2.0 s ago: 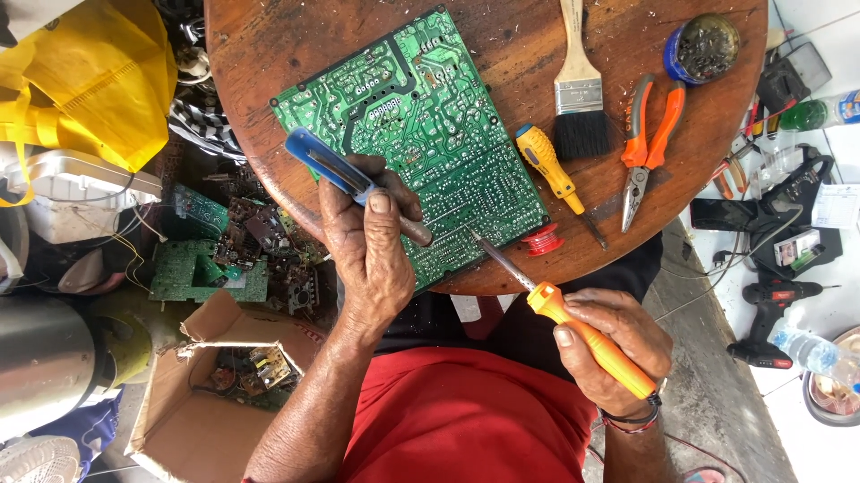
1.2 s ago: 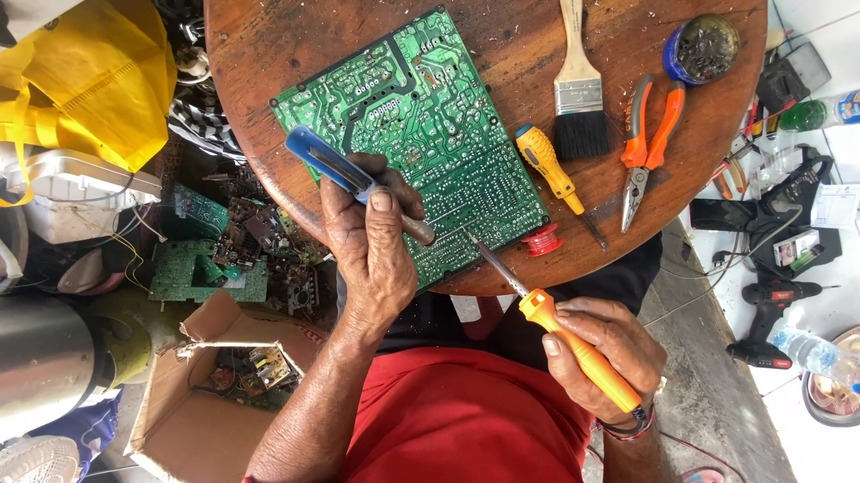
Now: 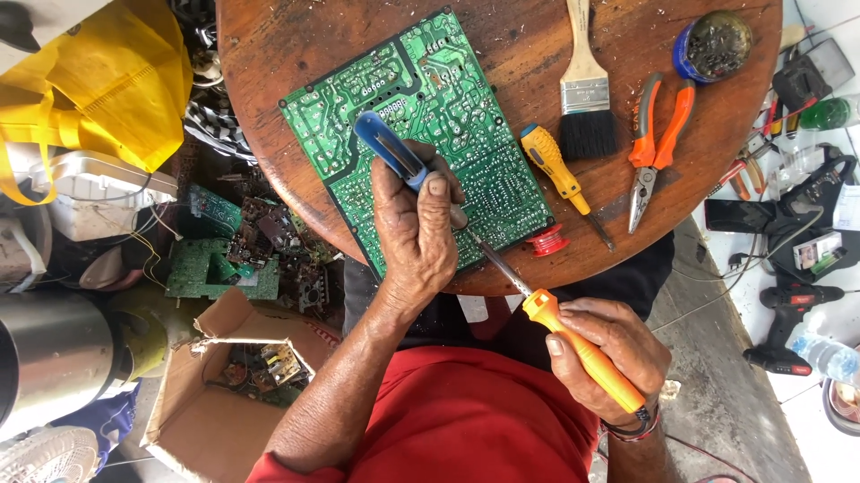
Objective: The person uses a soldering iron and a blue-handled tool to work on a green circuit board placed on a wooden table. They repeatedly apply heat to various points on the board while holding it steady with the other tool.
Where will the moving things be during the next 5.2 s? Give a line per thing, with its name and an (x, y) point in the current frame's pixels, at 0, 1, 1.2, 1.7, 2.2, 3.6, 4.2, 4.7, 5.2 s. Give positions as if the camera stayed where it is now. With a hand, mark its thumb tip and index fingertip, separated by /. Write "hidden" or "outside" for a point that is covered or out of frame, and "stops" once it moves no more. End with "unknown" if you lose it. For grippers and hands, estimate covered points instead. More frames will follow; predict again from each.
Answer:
orange soldering iron: (556, 323) (553, 330) (553, 328) (553, 326) (555, 327) (567, 338) (551, 333) (549, 324) (565, 315)
blue desoldering pump: (410, 169) (378, 215) (386, 215) (407, 197) (414, 171) (248, 292) (230, 269) (340, 202) (357, 190)
left hand: (434, 177)/(433, 156) (311, 223)/(413, 218) (344, 216)/(417, 214) (405, 205)/(410, 176) (426, 193)/(424, 157) (220, 300)/(272, 274) (193, 309)/(233, 243) (349, 204)/(337, 177) (363, 192)/(366, 170)
right hand: (554, 333)/(564, 318) (547, 338)/(559, 324) (547, 337)/(559, 323) (548, 334)/(560, 321) (549, 336)/(560, 323) (561, 351)/(577, 333) (546, 349)/(559, 332) (546, 342)/(559, 325) (565, 324)/(572, 310)

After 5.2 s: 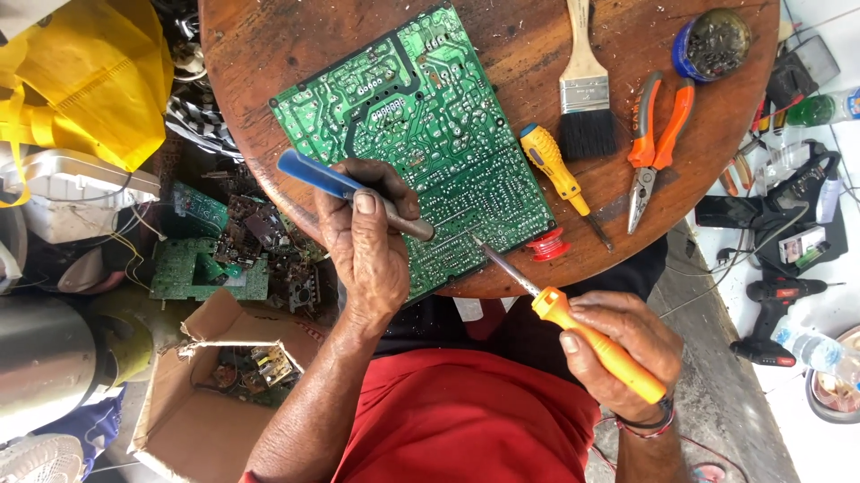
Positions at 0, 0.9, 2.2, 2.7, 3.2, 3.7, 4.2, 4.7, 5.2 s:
green circuit board: (413, 153) (413, 153) (413, 153) (413, 153) (413, 158) (411, 147) (382, 41) outside outside
orange soldering iron: (568, 319) (577, 307) (568, 324) (582, 336) (602, 345) (620, 360) (680, 376) (779, 477) outside
blue desoldering pump: (356, 195) (362, 190) (434, 195) (358, 208) (355, 299) (355, 309) (323, 288) (420, 272) (464, 301)
left hand: (363, 197)/(365, 173) (370, 191)/(375, 169) (458, 216)/(457, 170) (384, 221)/(379, 186) (381, 305)/(360, 295) (372, 290)/(362, 276) (340, 269)/(328, 263) (449, 257)/(432, 238) (498, 294)/(487, 263)
right hand: (569, 329)/(575, 315) (583, 317)/(585, 301) (566, 337)/(577, 322) (580, 352)/(594, 336) (602, 370)/(623, 354) (623, 384)/(643, 369) (683, 401)/(701, 383) outside outside

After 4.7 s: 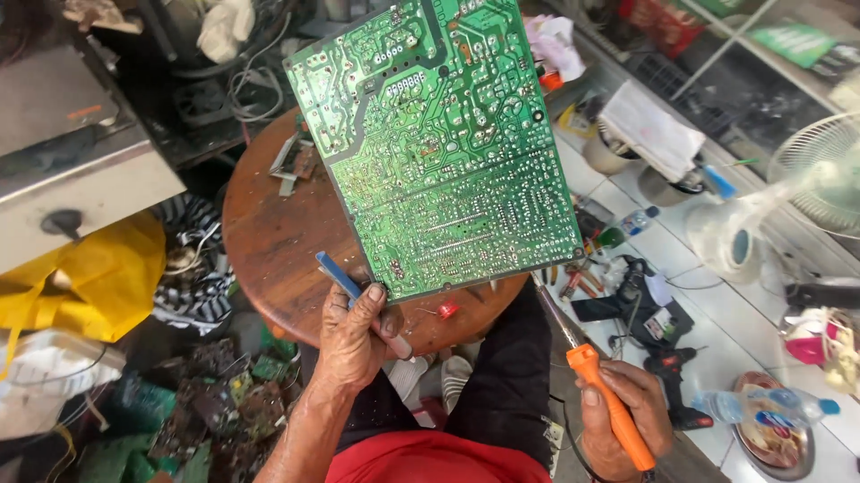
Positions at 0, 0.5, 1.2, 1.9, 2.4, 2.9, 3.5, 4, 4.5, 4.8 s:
green circuit board: (434, 140) (488, 156) (472, 196) (405, 258) (364, 249) (329, 291) (369, 286) (385, 269) stops
orange soldering iron: (591, 372) (633, 416) (614, 390) (583, 355) (582, 352) (563, 339) (469, 272) (480, 252) (498, 299) (501, 330)
blue desoldering pump: (363, 305) (391, 315) (344, 315) (274, 308) (244, 258) (204, 301) (254, 268) (284, 264) (299, 362) (332, 364)
yellow screwdriver: (453, 274) (453, 274) (453, 274) (453, 274) (453, 274) (453, 274) (453, 274) (459, 243) stops
red solder spool: (447, 310) (447, 310) (447, 310) (447, 310) (447, 310) (447, 310) (447, 310) (470, 272) stops
left hand: (378, 290)/(367, 284) (409, 303)/(399, 288) (363, 305)/(349, 310) (299, 308)/(297, 311) (262, 265)/(272, 257) (226, 307)/(234, 302) (278, 273)/(275, 274) (295, 268)/(280, 269) (306, 353)/(307, 337) (364, 377)/(337, 322)
right hand: (591, 385)/(601, 376) (631, 433)/(646, 422) (615, 403)/(624, 394) (586, 367)/(596, 354) (587, 364)/(594, 357) (557, 354)/(567, 349) (456, 298)/(459, 287) (463, 284)/(473, 274) (487, 324)/(500, 320) (491, 354)/(507, 340)

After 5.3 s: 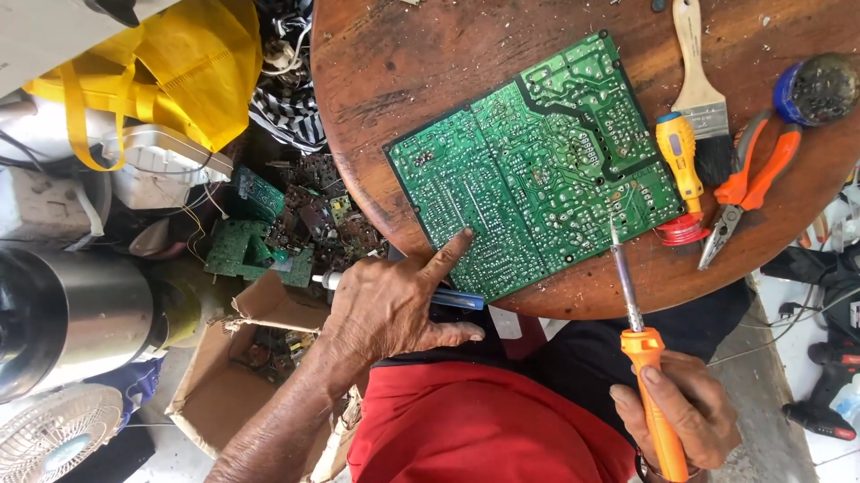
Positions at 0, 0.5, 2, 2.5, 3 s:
orange soldering iron: (644, 352) (632, 349) (567, 340) (570, 334) (642, 313)
blue desoldering pump: (423, 294) (429, 287) (373, 207) (384, 201) (431, 279)
left hand: (481, 338)/(465, 229) (477, 323)/(465, 231) (387, 205)/(374, 178) (398, 201)/(383, 174) (454, 288)/(423, 263)
right hand: (619, 390)/(648, 372) (613, 385)/(639, 367) (555, 354)/(574, 332) (563, 348)/(578, 329) (616, 351)/(641, 331)

